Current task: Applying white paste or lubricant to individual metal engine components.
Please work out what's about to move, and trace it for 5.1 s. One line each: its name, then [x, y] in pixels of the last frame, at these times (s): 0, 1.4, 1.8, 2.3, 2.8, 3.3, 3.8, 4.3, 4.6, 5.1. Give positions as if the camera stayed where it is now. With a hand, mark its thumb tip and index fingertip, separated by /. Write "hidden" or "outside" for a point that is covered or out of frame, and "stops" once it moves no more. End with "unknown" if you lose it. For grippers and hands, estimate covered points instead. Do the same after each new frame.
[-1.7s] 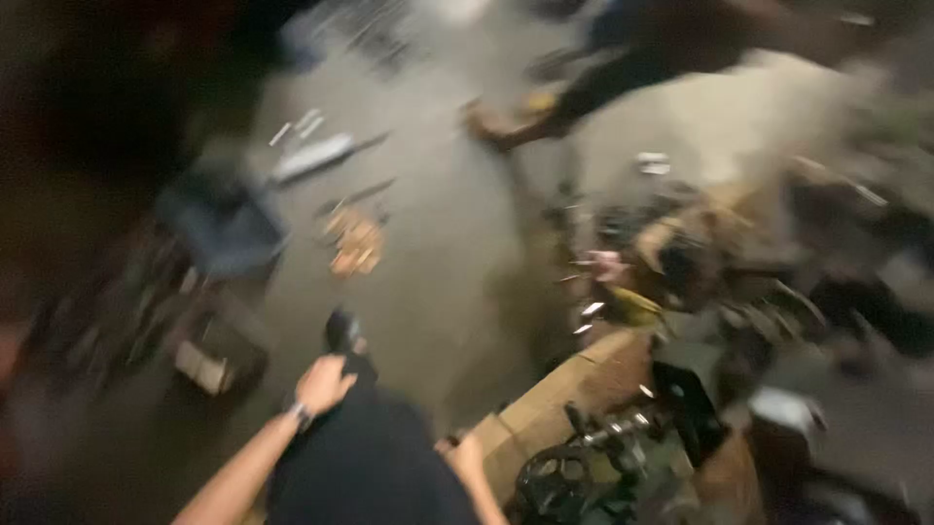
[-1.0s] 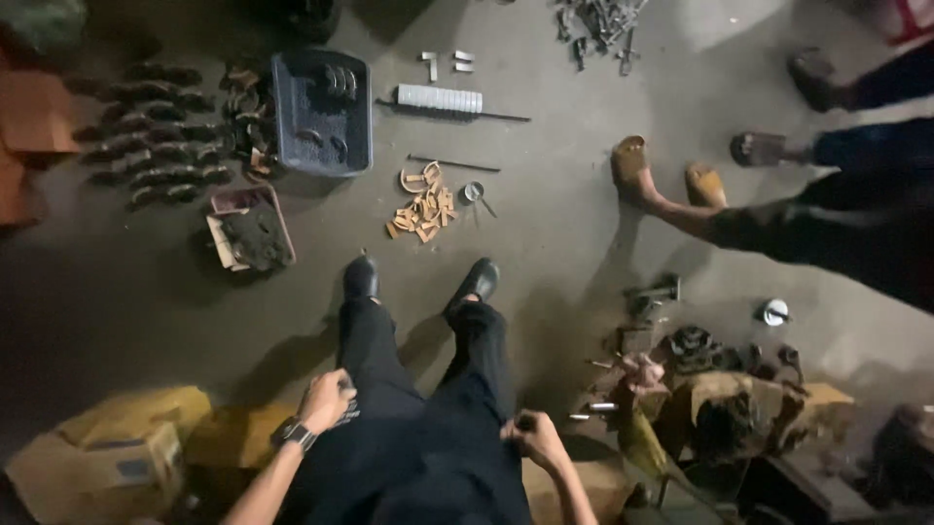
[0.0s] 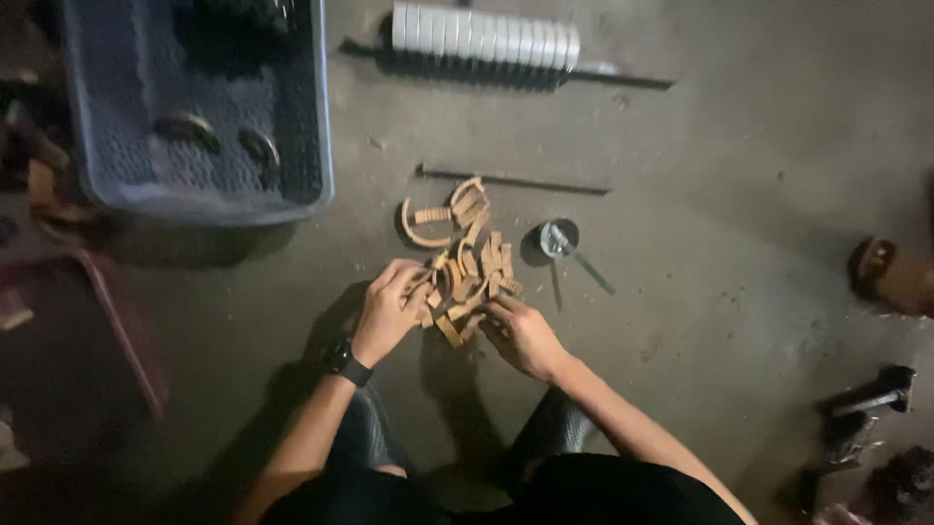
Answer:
thin metal spatula: [587, 267] [587, 267] [572, 260] [555, 253] [537, 245] [542, 233] [541, 235] [533, 229] stops
small round tin of paste: [558, 238] [558, 238] [528, 238] [522, 227] stops
left hand: [428, 286]/[424, 273] [473, 285]/[466, 263] [460, 245]/[457, 224] [480, 250]/[471, 219] [513, 249]/[507, 187] [511, 255]/[503, 189] [495, 248]/[487, 213] [460, 244]/[461, 233] [267, 148]/[252, 139] [396, 205]/[387, 199]
right hand: [487, 325]/[480, 308] [563, 232]/[565, 220] [524, 271]/[546, 213] [530, 253]/[548, 193] [534, 253]/[552, 232] [555, 251]/[557, 245] [532, 257]/[536, 255] [536, 243]/[527, 247] [534, 240]/[531, 230] [528, 238]/[531, 227]

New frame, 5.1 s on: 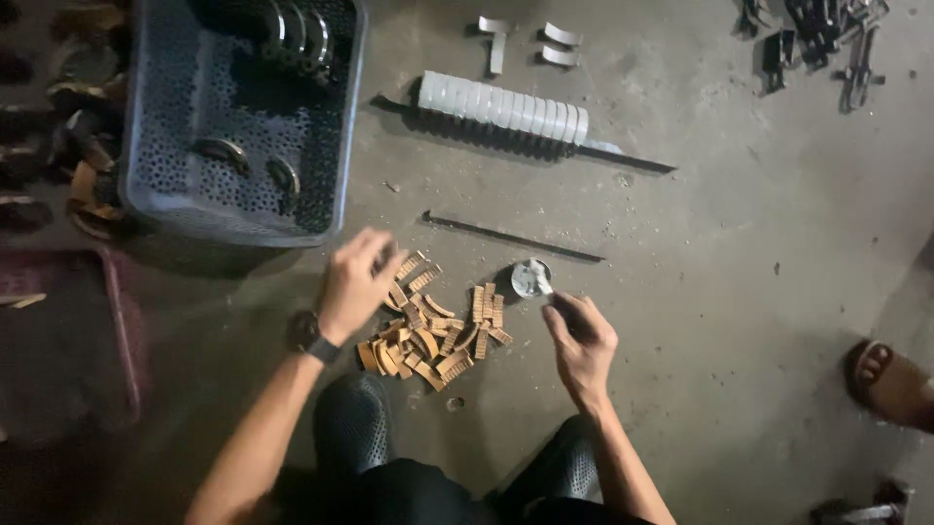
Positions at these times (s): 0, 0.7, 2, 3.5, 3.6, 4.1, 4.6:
thin metal spatula: [550, 293] [543, 306] [580, 267] [556, 299] [555, 287] [623, 273] [610, 267]
left hand: [401, 256]/[393, 247] [399, 363]/[376, 308] [522, 316]/[521, 294] [516, 314]/[497, 309] [519, 318]/[500, 311] [510, 307]/[508, 281] [511, 293]/[521, 273]
right hand: [549, 312]/[553, 298] [543, 327]/[549, 309] [559, 290]/[550, 281] [561, 312]/[554, 313] [569, 307]/[560, 308] [627, 299]/[619, 293] [615, 296]/[613, 282]

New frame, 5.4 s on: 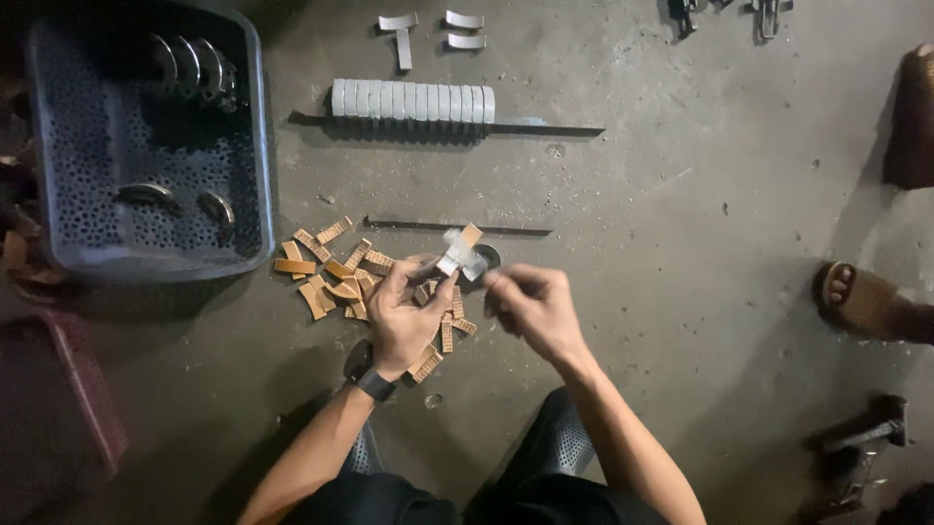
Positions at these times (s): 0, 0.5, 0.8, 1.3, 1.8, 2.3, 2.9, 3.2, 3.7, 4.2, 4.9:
thin metal spatula: [473, 262] [475, 276] [489, 261] [529, 226] [528, 235] [480, 226] [422, 263] [434, 261] [477, 240] [464, 264] [508, 234]
curved tan lining piece: [458, 251] [458, 253] [460, 265] [438, 183] [505, 28] [519, 39] stops
curved tan lining piece: hidden hidden hidden hidden hidden hidden [325, 287] [415, 303] [429, 262] [436, 257] [440, 261]
left hand: [450, 280]/[435, 262] [448, 283]/[431, 272] [457, 292]/[435, 287] [427, 206]/[415, 187] [488, 31]/[488, 21] [395, 202]/[394, 189] [344, 305]/[344, 292] [403, 320]/[404, 309] [430, 292]/[412, 275] [434, 288]/[420, 270] [436, 291]/[421, 271]
right hand: [495, 275]/[485, 282] [497, 292]/[491, 290] [501, 275]/[501, 273] [540, 252]/[532, 254] [527, 260]/[526, 259] [492, 247]/[496, 241] [442, 288]/[445, 277] [441, 286]/[443, 275] [488, 265]/[481, 264] [482, 281]/[478, 291] [517, 255]/[510, 258]

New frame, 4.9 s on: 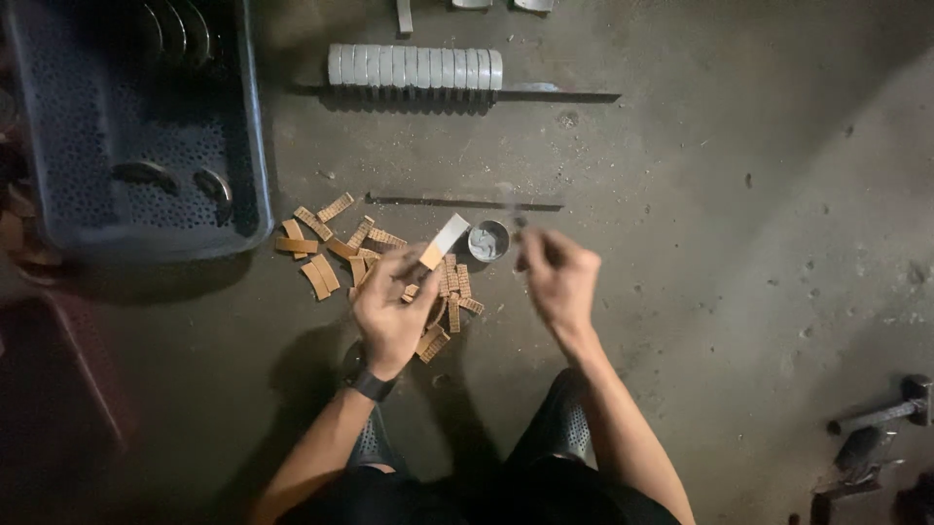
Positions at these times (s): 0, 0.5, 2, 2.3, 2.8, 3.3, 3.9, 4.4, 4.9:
thin metal spatula: [515, 216] [455, 215] [529, 192] [526, 175] [542, 164] [503, 227] [510, 253] [509, 259] [492, 247]
curved tan lining piece: [444, 242] [449, 272] [441, 209] [429, 15] [473, 22] stops
left hand: [439, 274]/[424, 253] [442, 263]/[448, 239] [436, 238]/[420, 224] [414, 33]/[400, 19] [418, 2]/outside [434, 267]/[414, 221] [484, 271]/[492, 209] [487, 283]/[469, 212] [334, 309]/[304, 300]
right hand: [524, 238]/[517, 240] [469, 260]/[466, 242] [533, 209]/[527, 209] [540, 196]/[531, 198] [551, 187]/[542, 186] [524, 241]/[526, 230] [526, 259]/[525, 261] [526, 275]/[523, 273] [502, 269]/[505, 263]

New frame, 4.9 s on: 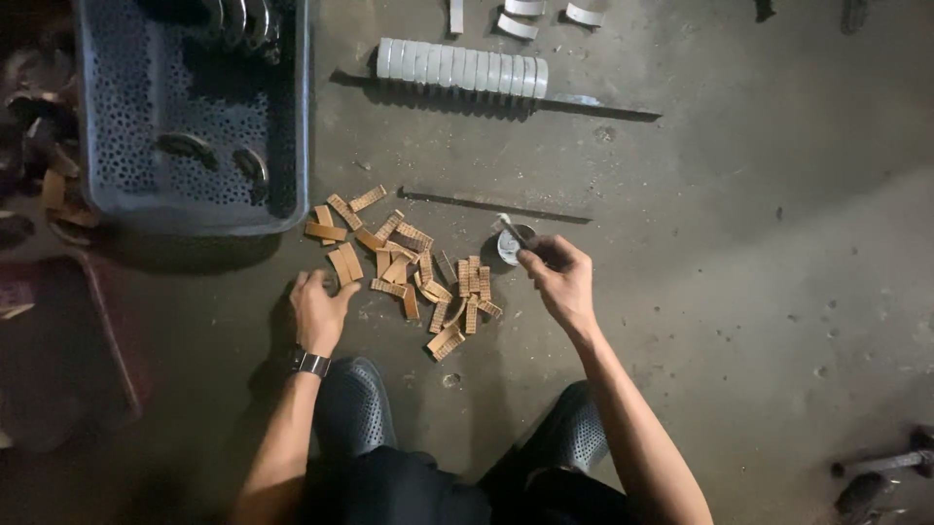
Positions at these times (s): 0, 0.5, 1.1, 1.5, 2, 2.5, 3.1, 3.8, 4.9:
thin metal spatula: [515, 235] [513, 224] [508, 244] [510, 245] [577, 197] [530, 189] [503, 239] [521, 230] [537, 229]
curved tan lining piece: [339, 268] [378, 235] [486, 233] [488, 238] [489, 244] [506, 243] [488, 219] [490, 235] hidden
left hand: [355, 285]/[328, 275] [372, 264]/[359, 246] [481, 270]/[459, 260] [484, 273]/[462, 266] [459, 255]/[462, 237] [494, 272]/[466, 222] [477, 256]/[463, 236] [487, 269]/[463, 260] outside
right hand: [524, 256]/[526, 251] [526, 249]/[521, 243] [529, 264]/[517, 271] [529, 264]/[523, 261] [586, 231]/[577, 232] [531, 228]/[530, 215] [522, 255]/[511, 264] [536, 246]/[533, 242] [549, 248]/[542, 254]

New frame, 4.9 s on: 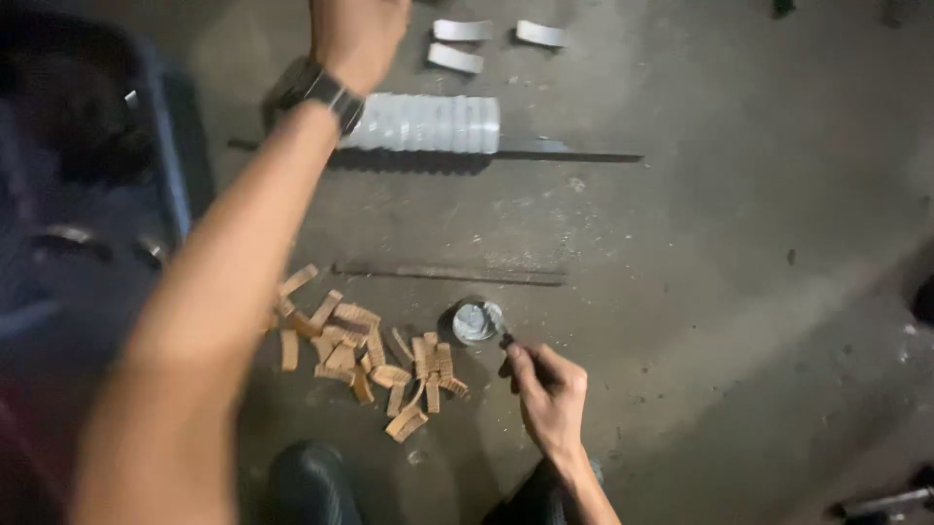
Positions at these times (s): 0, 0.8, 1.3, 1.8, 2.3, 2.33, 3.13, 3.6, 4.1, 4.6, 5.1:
thin metal spatula: [501, 328] [425, 382] [453, 416] [498, 424] [505, 376] [521, 369] [497, 348] [456, 390] [458, 401] [485, 362] [481, 369]
curved tan lining piece: [289, 349] [294, 355] [434, 400] [435, 386] [443, 402] [442, 401] [472, 396] [450, 372] [438, 369] [442, 379] [435, 369]
left hand: [404, 3]/[395, 18] [294, 381]/[274, 367] [430, 455]/[400, 443] [432, 438]/[404, 438] [434, 447]/[409, 442] [433, 446]/[408, 440] [451, 428]/[435, 390] [436, 422]/[418, 403] [428, 416]/[404, 411] [432, 423]/[406, 420] [427, 412]/[404, 407]
right hand: [514, 353]/[507, 357] [448, 410]/[451, 391] [477, 447]/[466, 448] [514, 443]/[510, 435] [527, 403]/[523, 391] [536, 399]/[531, 386] [500, 399]/[498, 380] [485, 415]/[478, 419] [484, 424]/[481, 410] [511, 385]/[507, 375] [510, 394]/[501, 392]

